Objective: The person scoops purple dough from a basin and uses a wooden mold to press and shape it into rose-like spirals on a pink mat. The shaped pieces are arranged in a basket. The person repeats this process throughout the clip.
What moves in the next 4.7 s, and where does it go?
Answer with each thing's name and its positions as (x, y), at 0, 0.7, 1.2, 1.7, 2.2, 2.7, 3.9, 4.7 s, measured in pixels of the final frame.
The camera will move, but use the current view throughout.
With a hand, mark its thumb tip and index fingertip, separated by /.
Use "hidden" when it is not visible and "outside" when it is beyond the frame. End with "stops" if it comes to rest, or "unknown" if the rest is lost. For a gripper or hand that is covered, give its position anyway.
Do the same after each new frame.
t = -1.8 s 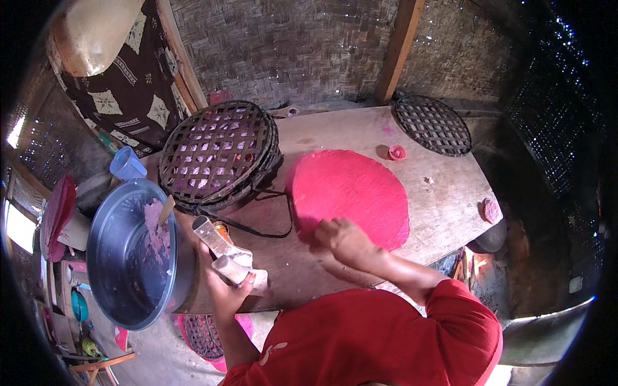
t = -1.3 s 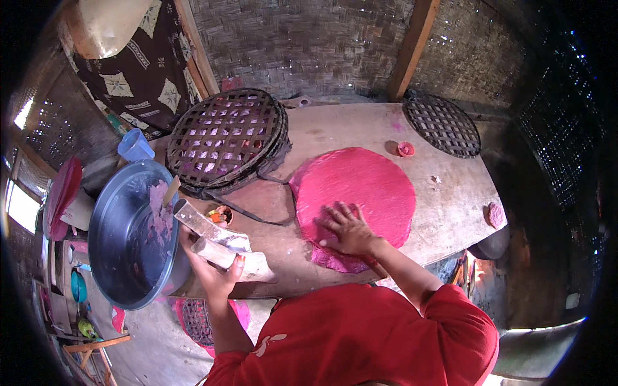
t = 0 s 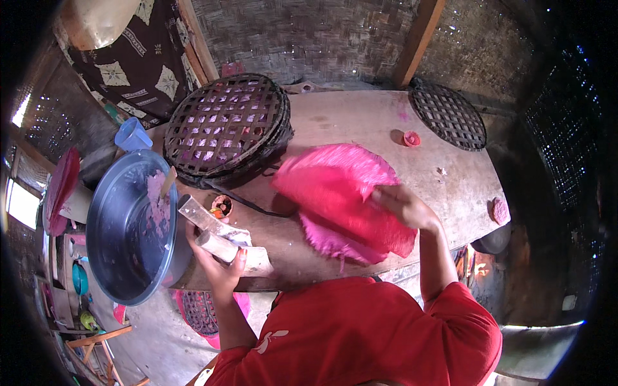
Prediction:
round pink mat: (345, 198) (350, 196) (370, 185) (352, 190) stops
wooden press handle with orange tube: (214, 224) (213, 215) (231, 203) (249, 182) (330, 172) (341, 184) (340, 178) (348, 194)
pale wooden press plunger: (237, 256) (240, 250) (255, 242) (273, 222) (373, 147) (354, 167) (351, 160) (355, 176)
left hand: (241, 250)/(191, 217) (246, 247)/(182, 205) (264, 240)/(206, 190) (282, 221)/(226, 165) (216, 90)/(286, 54) (281, 132)/(301, 125) (274, 123)/(289, 116) (282, 137)/(285, 137)
right hand: (377, 192)/(372, 186) (327, 256)/(318, 230) (353, 225)/(352, 209) (336, 232)/(342, 219) (419, 211)/(375, 209) (386, 171)/(372, 201) (384, 173)/(387, 205) (363, 194)/(347, 203)

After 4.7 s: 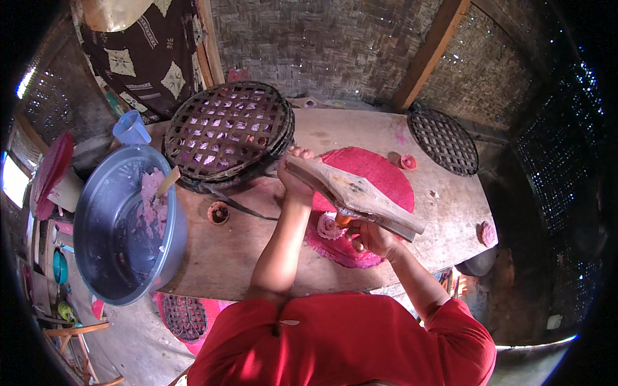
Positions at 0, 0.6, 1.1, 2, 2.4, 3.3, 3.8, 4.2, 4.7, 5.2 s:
wooden press handle with orange tube: (346, 210) (355, 182) (420, 186) (376, 210) (371, 222) (371, 218) (380, 236) (383, 239) (373, 228) (348, 210)
pale wooden press plunger: (354, 194) (383, 181) (439, 188) (392, 198) (382, 208) (381, 204) (395, 222) (394, 219) (387, 210) (372, 198)
left hand: (286, 150)/(289, 150) (376, 284)/(399, 250) (332, 230)/(338, 228) (321, 127)/(345, 142) (313, 151)/(332, 159) (314, 139)/(330, 153) (336, 154)/(342, 169) (329, 153)/(338, 170) (310, 126)/(319, 150) (277, 106)/(305, 131)
right hand: (360, 212)/(342, 220) (410, 186)/(355, 199) (438, 207)/(413, 198) (419, 202)/(395, 233) (407, 207)/(400, 243) (409, 212)/(406, 245) (428, 224)/(398, 242) (402, 233)/(382, 240) (377, 229)/(372, 216) (409, 225)/(385, 225)

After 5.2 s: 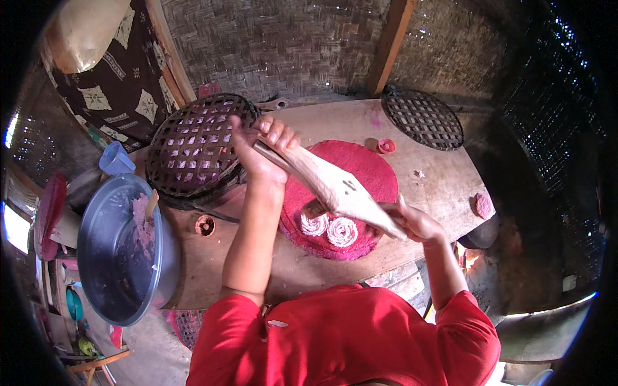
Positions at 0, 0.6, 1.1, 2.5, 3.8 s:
wooden press handle with orange tube: (319, 206) (344, 253) (252, 215) (90, 254) (90, 221)
pale wooden press plunger: (342, 190) (311, 245) (212, 137) (71, 269) (64, 275)
wooden spatula: (152, 205) (152, 205) (152, 205) (157, 249) (66, 231)
left hand: (233, 117)/(261, 136) (336, 266)/(327, 273) (251, 233)/(253, 221) (86, 243)/(75, 236) (90, 215)/(80, 202)
right hand: (387, 211)/(366, 214) (327, 184)/(319, 205) (196, 160)/(178, 125) (170, 247)/(171, 244) (110, 216)/(87, 209)

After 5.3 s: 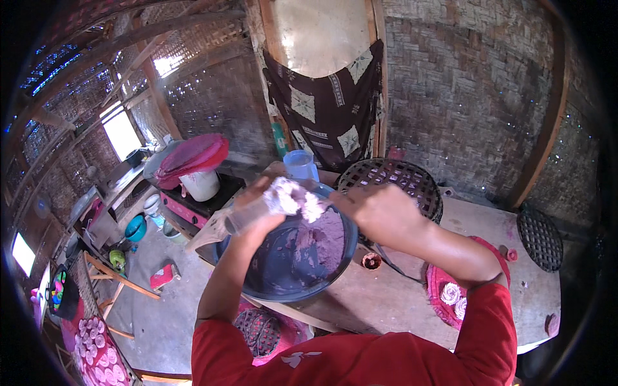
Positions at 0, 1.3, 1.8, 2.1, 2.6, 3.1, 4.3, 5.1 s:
wooden press handle with orange tube: (277, 200) (268, 180) (272, 187) (229, 182) (259, 198) (427, 276) (518, 293) (513, 291)
pale wooden press plunger: (212, 230) (217, 236) (217, 227) (257, 242) (343, 266) (513, 236) (542, 282) (528, 280)
wooden spatula: (317, 205) (315, 193) (285, 208) (316, 229) (364, 235) (364, 235) hidden hidden
left hand: (286, 198)/(279, 186) (270, 176)/(263, 170) (276, 187)/(267, 179) (237, 180)/(222, 169) (261, 200)/(267, 204) (445, 278)/(447, 262) (529, 223)/(540, 229) (493, 225)/(508, 230)
right hand: (360, 208)/(342, 190) (333, 213)/(325, 201) (321, 219)/(306, 209) (331, 226)/(328, 219) (353, 226)/(308, 248) (507, 267)/(506, 225) (552, 302)/(511, 317) (538, 292)/(522, 310)

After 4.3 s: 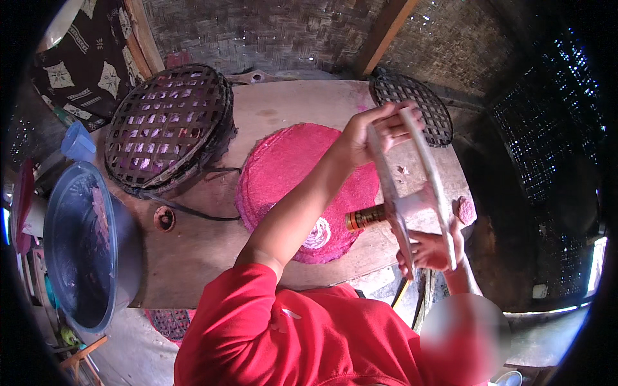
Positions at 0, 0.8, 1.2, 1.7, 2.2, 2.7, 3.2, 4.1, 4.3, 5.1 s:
wooden press handle with orange tube: (392, 207) (382, 203) (385, 205) (365, 211) (369, 212) (357, 190) (328, 182) (333, 173) (319, 183) (311, 187)
pale wooden press plunger: (435, 188) (406, 184) (409, 189) (387, 198) (387, 194) (382, 179) (343, 162) (345, 154) (329, 166) (323, 167)
left hand: (382, 98)/(410, 105) (319, 108)/(346, 110) (321, 108)/(350, 111) (310, 121)/(330, 128) (313, 123)/(327, 127) (295, 88)/(320, 99) (263, 106)/(284, 108) (260, 96)/(281, 102) (252, 104)/(266, 112) (236, 97)/(244, 109)
right hand: (460, 213)/(395, 234) (430, 203)/(410, 223) (434, 215)/(415, 237) (415, 214)/(389, 228) (381, 215)/(359, 221) (396, 195)/(368, 208) (372, 165)/(353, 189) (374, 169)/(375, 199) (363, 171)/(348, 194) (304, 201)/(305, 189)

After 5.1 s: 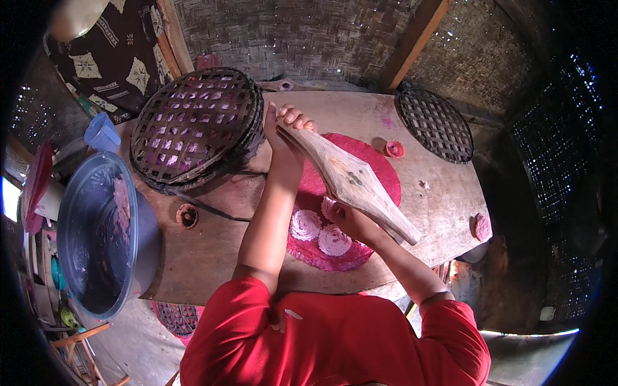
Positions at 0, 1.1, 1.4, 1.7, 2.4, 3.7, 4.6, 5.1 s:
wooden press handle with orange tube: (336, 196) (406, 195) (401, 196) (403, 190) (378, 193) (319, 266) (70, 257) hidden
pale wooden press plunger: (350, 178) (419, 183) (414, 184) (415, 178) (391, 179) (308, 257) (69, 224) (41, 237)
left hand: (268, 103)/(276, 116) (349, 112)/(366, 120) (346, 111)/(363, 121) (352, 110)/(366, 120) (329, 112)/(336, 124) (333, 282)/(342, 261) (83, 267)/(79, 254) (24, 232)/(21, 222)
right hand: (328, 210)/(329, 198) (440, 189)/(434, 222) (439, 195)/(430, 226) (438, 189)/(432, 216) (408, 190)/(383, 192) (357, 228)/(362, 245) (31, 140)/(40, 123) (124, 215)/(132, 201)

